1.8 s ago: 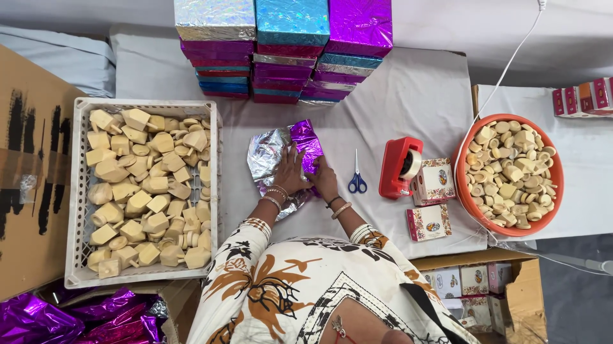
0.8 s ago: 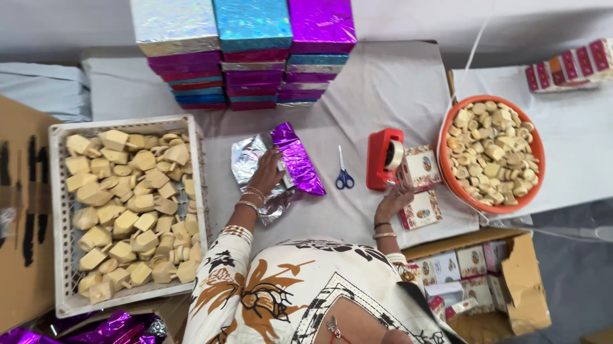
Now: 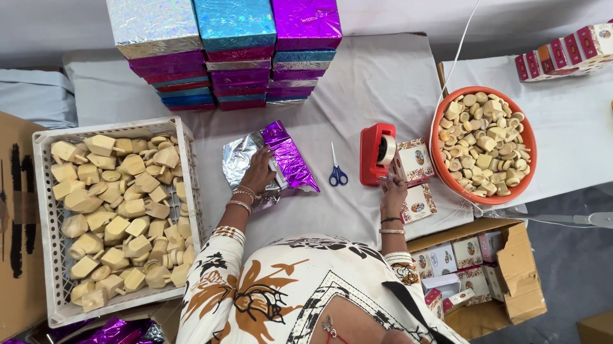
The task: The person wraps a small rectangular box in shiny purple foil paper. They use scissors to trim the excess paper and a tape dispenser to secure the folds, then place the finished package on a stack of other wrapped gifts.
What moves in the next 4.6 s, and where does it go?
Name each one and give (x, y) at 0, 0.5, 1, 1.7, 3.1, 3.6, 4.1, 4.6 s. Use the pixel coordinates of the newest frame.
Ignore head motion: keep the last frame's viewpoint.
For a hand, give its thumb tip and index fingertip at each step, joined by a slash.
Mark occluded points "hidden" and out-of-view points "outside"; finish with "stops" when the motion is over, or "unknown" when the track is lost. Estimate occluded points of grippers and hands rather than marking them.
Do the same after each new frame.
small box in purple foil paper: (274, 164) (273, 165) (270, 165) (267, 165) (263, 164) stops
piece of clear tape: hidden (382, 179) (382, 177) (311, 171) hidden hidden hidden hidden
left hand: (276, 174)/(272, 150) (274, 174)/(271, 152) (274, 175)/(271, 152) (273, 175)/(268, 151) (273, 176)/(267, 152) (270, 176)/(268, 154) (258, 176)/(240, 161) (258, 205)/(236, 188)
right hand: (390, 176)/(391, 175) (386, 181)/(387, 181) (381, 182)/(381, 182) (312, 169)/(314, 164) (271, 154)/(278, 146) (281, 152)/(279, 141) (274, 165)/(264, 150) (270, 163)/(267, 154)

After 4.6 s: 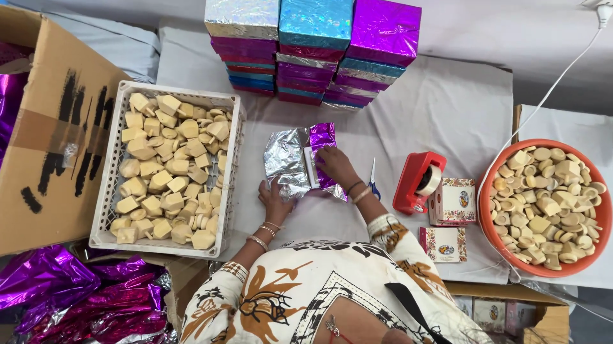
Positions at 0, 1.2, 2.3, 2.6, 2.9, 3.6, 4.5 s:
left hand: (294, 199)/(279, 177) (322, 195)/(324, 162) (325, 196)/(331, 165) (327, 198)/(335, 174) (328, 204)/(340, 185) (306, 200)/(286, 186) (288, 170)/(288, 160)
right hand: (317, 164)/(318, 155) (320, 218)/(322, 216) (317, 145)/(328, 140) (323, 141)/(329, 140) (324, 142)/(320, 138) (321, 164)/(315, 145) (323, 169)/(314, 145)

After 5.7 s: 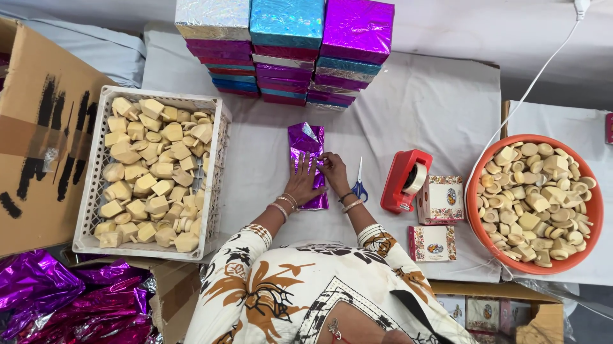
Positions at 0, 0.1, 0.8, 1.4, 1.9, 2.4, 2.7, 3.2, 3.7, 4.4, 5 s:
left hand: (326, 187)/(314, 157) (314, 175)/(314, 158) (319, 191)/(315, 163) (317, 184)/(320, 142) stops
right hand: (319, 166)/(321, 157) (320, 167)/(318, 156) (320, 173)/(319, 157) (319, 182)/(320, 155) (320, 184)/(320, 155) (372, 190)/(376, 184) (416, 201)/(419, 198) (414, 197)/(412, 196) (408, 203)/(408, 201) (408, 206)/(408, 205) (406, 206)/(406, 207)

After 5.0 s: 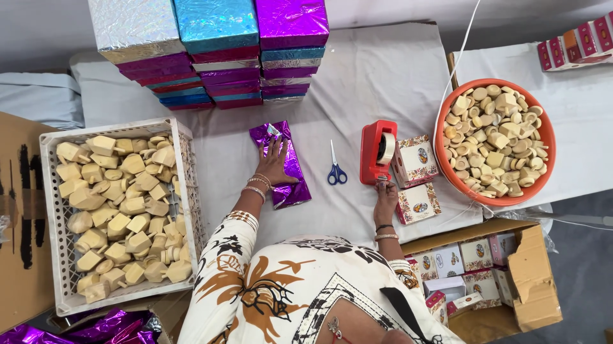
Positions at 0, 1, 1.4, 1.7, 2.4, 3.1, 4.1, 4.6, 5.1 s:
piece of clear tape: (382, 179) (315, 176) (299, 168) (296, 170) (298, 174) hidden hidden hidden hidden
right hand: (383, 182)/(383, 182) (316, 176)/(318, 173) (299, 167)/(300, 168) (296, 168)/(300, 166) (297, 172)/(306, 166) (389, 179)/(391, 177) (386, 174)/(387, 173) (381, 180)/(384, 180) (379, 180)/(381, 182)

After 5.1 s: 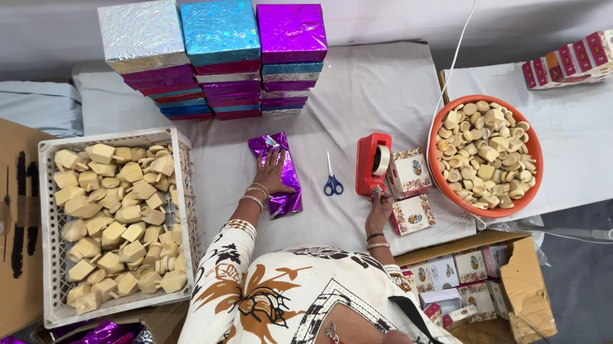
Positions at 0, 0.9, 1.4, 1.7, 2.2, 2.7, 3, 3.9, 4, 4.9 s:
piece of clear tape: (377, 190) (293, 162) (290, 159) (292, 157) (287, 151) hidden hidden hidden hidden hidden
left hand: (294, 194)/(283, 150) (294, 192)/(284, 149) (294, 192)/(285, 148) (294, 192)/(283, 149) (294, 195)/(281, 152) (271, 163)/(248, 161) (269, 159)/(265, 155) (284, 163)/(276, 156) (285, 166)/(276, 156) (284, 158)/(273, 158)
right hand: (378, 191)/(379, 192) (293, 161)/(294, 161) (289, 158)/(292, 157) (292, 157)/(297, 151) (288, 151)/(293, 149) (279, 161)/(287, 153) (284, 162)/(290, 148) (297, 169)/(294, 159) (300, 166)/(300, 160) (291, 169)/(300, 149)

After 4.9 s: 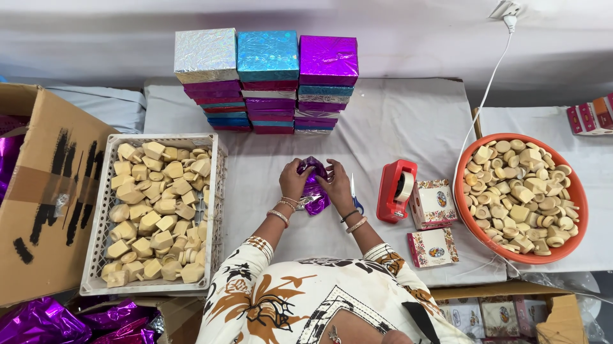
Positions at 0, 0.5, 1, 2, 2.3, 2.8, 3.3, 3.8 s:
left hand: (312, 167)/(302, 165) (315, 167)/(303, 167) (301, 174)/(298, 169) (305, 174)/(299, 174) stops
right hand: (317, 178)/(327, 159) (315, 175)/(324, 160) (317, 175)/(323, 162) (321, 172)/(328, 160) (314, 184)/(314, 179) (314, 183)/(315, 173) (314, 176)/(318, 169) (309, 196)/(305, 188)

